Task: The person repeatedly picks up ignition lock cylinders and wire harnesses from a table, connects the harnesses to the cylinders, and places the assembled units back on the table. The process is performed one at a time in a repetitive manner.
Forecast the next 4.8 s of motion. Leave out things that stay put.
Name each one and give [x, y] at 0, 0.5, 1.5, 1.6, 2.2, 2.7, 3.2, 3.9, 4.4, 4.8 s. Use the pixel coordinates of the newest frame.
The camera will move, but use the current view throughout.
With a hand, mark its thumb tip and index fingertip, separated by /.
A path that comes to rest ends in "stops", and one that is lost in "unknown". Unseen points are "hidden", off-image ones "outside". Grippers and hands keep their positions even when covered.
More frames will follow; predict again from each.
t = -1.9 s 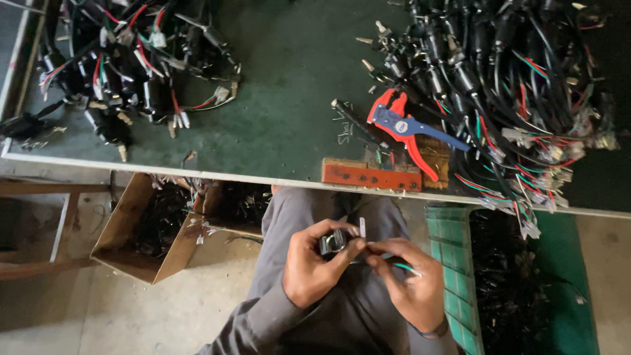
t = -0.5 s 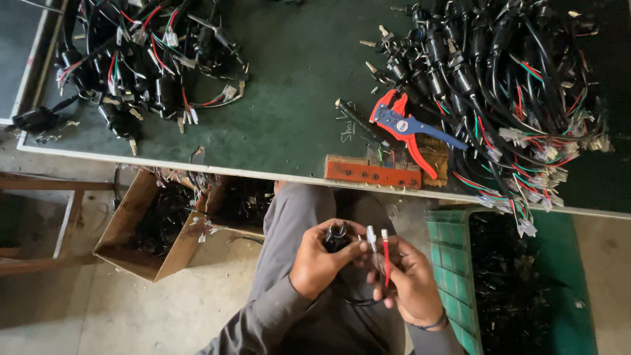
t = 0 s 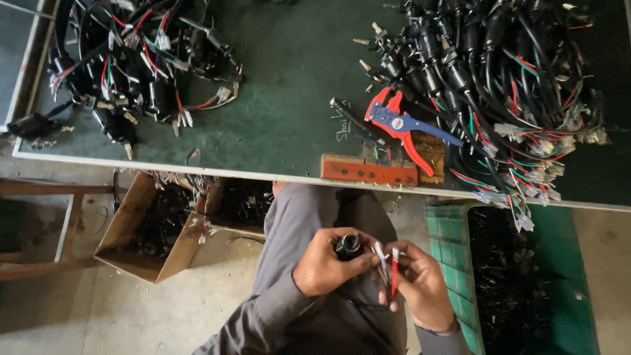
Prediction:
black ignition lock with wire harness: [347, 247] [346, 248] [332, 211] [333, 205] [342, 201] [354, 202] [354, 202] [354, 200] [357, 197] [371, 220]
left hand: [373, 259]/[376, 251] [372, 262]/[374, 253] [363, 211]/[362, 209] [360, 203]/[359, 201] [366, 199]/[367, 199] [376, 197]/[380, 205] [375, 196]/[378, 202] [376, 195]/[378, 202] [379, 194]/[379, 201] [384, 241]/[387, 225]
right hand: [388, 269]/[381, 258] [379, 270]/[373, 260] [383, 210]/[385, 216] [383, 201]/[388, 209] [383, 196]/[388, 199] [392, 197]/[394, 199] [390, 203]/[392, 206] [401, 183]/[405, 180] [398, 210]/[393, 211] [388, 199]/[382, 203]

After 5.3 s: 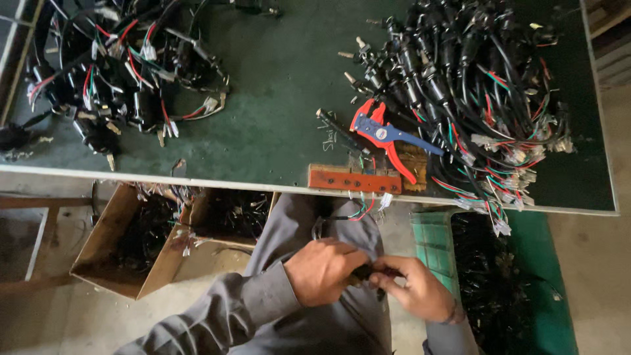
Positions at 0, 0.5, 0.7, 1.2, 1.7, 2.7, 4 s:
black ignition lock with wire harness: [359, 273] [360, 282] [360, 267] [350, 251] [351, 256] [365, 310] [334, 252]
black-headed keys on a ring: [385, 274] [391, 290] [412, 292] [410, 273] [382, 269] [382, 318] [349, 258]
left hand: [354, 281]/[363, 264] [362, 295]/[364, 277] [350, 278]/[365, 262] [354, 263]/[369, 242] [357, 269]/[372, 248] [365, 334]/[375, 303] [351, 270]/[340, 243]
right hand: [378, 274]/[376, 271] [382, 294]/[380, 281] [411, 296]/[405, 283] [391, 263]/[398, 251] [379, 264]/[384, 255] [375, 210]/[372, 208] [410, 259]/[384, 241]

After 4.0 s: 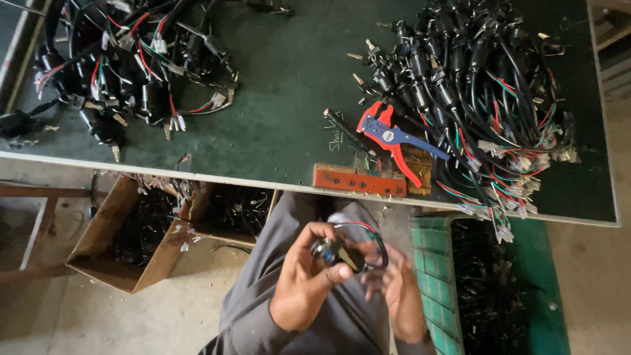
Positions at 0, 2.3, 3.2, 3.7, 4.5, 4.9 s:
black ignition lock with wire harness: hidden hidden [321, 245] [322, 251] [324, 241] [324, 214]
right hand: [409, 261]/[382, 243] [395, 255]/[400, 240] [387, 252]/[378, 250] [370, 259]/[368, 252] [362, 242]/[359, 243] [361, 205]/[366, 213]

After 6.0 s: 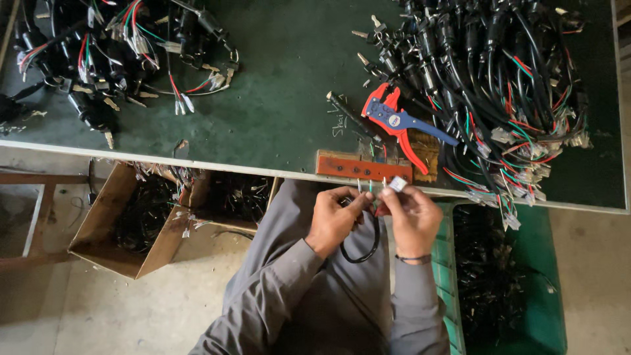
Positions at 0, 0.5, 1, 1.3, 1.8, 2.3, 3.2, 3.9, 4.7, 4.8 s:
black ignition lock with wire harness: [345, 202] [346, 202] [344, 202] [344, 201] [347, 202] [376, 261] [374, 269] [373, 283] [369, 293] [365, 282]
black-headed keys on a ring: hidden hidden hidden hidden hidden hidden [402, 254] [394, 273] [462, 276] [489, 278]
left hand: [370, 196]/[368, 208] [369, 194]/[368, 206] [369, 194]/[367, 207] [369, 192]/[367, 205] [368, 193]/[365, 198] [384, 291]/[392, 253] [387, 289]/[376, 252] [377, 297]/[370, 275] [376, 299]/[378, 273] [369, 291]/[373, 265]
right hand: [386, 194]/[389, 190] [388, 197]/[390, 197] [393, 195]/[392, 196] [393, 197]/[387, 200] [370, 204]/[364, 208] [377, 208]/[369, 205] [396, 256]/[398, 250] [388, 286]/[394, 264] [458, 265]/[457, 269] [503, 269]/[496, 259]

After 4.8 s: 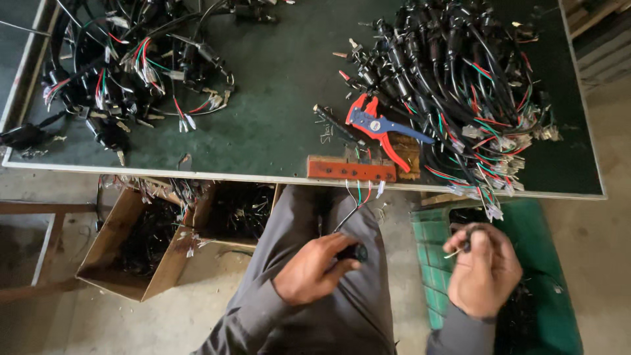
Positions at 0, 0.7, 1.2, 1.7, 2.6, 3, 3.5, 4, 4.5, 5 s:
black ignition lock with wire harness: [352, 252] [351, 249] [355, 257] [365, 257] [387, 266] [418, 53] [423, 20] hidden hidden hidden
black ignition lock with wire harness: [208, 53] [208, 53] [208, 53] [208, 53] [208, 53] [208, 53] [208, 53] [170, 37] [335, 285] [339, 243]
black-headed keys on a ring: [464, 244] [383, 253] [382, 262] [385, 261] hidden hidden hidden hidden hidden hidden
left hand: [359, 266]/[361, 243] [359, 265]/[366, 243] [362, 272]/[366, 248] [364, 275]/[371, 246] [277, 269]/[266, 258] [275, 200]/[270, 140] [246, 109]/[242, 93] [192, 41]/[174, 26] [335, 304]/[347, 281] [355, 253]/[348, 230]
right hand: [475, 234]/[468, 226] [387, 252]/[390, 243] [380, 261]/[380, 252] [385, 262]/[385, 258] [375, 273]/[375, 268] [458, 170]/[462, 149] [428, 184]/[441, 161] [354, 265]/[350, 257] [440, 219]/[415, 209] [353, 252]/[341, 251]

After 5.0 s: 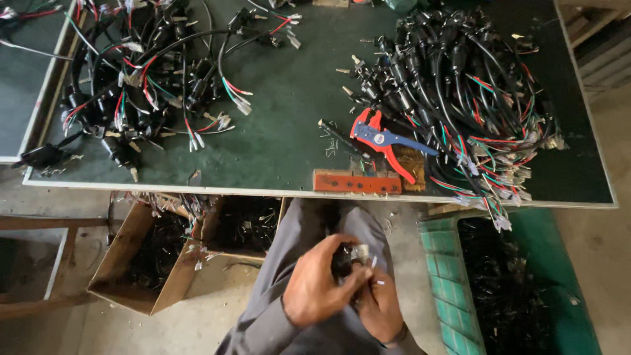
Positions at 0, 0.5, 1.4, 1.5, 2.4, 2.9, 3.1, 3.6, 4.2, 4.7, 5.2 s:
black ignition lock with wire harness: [342, 261] [326, 257] [323, 248] [327, 253] [338, 253] [342, 249] [340, 241] [333, 213] [330, 209] [341, 213] [339, 212]
left hand: [359, 271]/[351, 248] [355, 259]/[346, 251] [340, 228]/[344, 234] [341, 235]/[347, 234] [369, 257]/[363, 252] [371, 254]/[369, 252] [369, 246]/[367, 244] [355, 213]/[356, 213] [354, 207]/[353, 203] [364, 210]/[367, 217] [363, 210]/[363, 219]
right hand: [358, 270]/[346, 269] [396, 265]/[391, 250] [396, 262]/[391, 254] [394, 264]/[390, 256] [361, 325]/[374, 269] [375, 259]/[371, 257] [373, 248]/[371, 250] [371, 212]/[374, 210] [381, 216]/[384, 208] [380, 207]/[385, 207] [381, 209]/[387, 212]

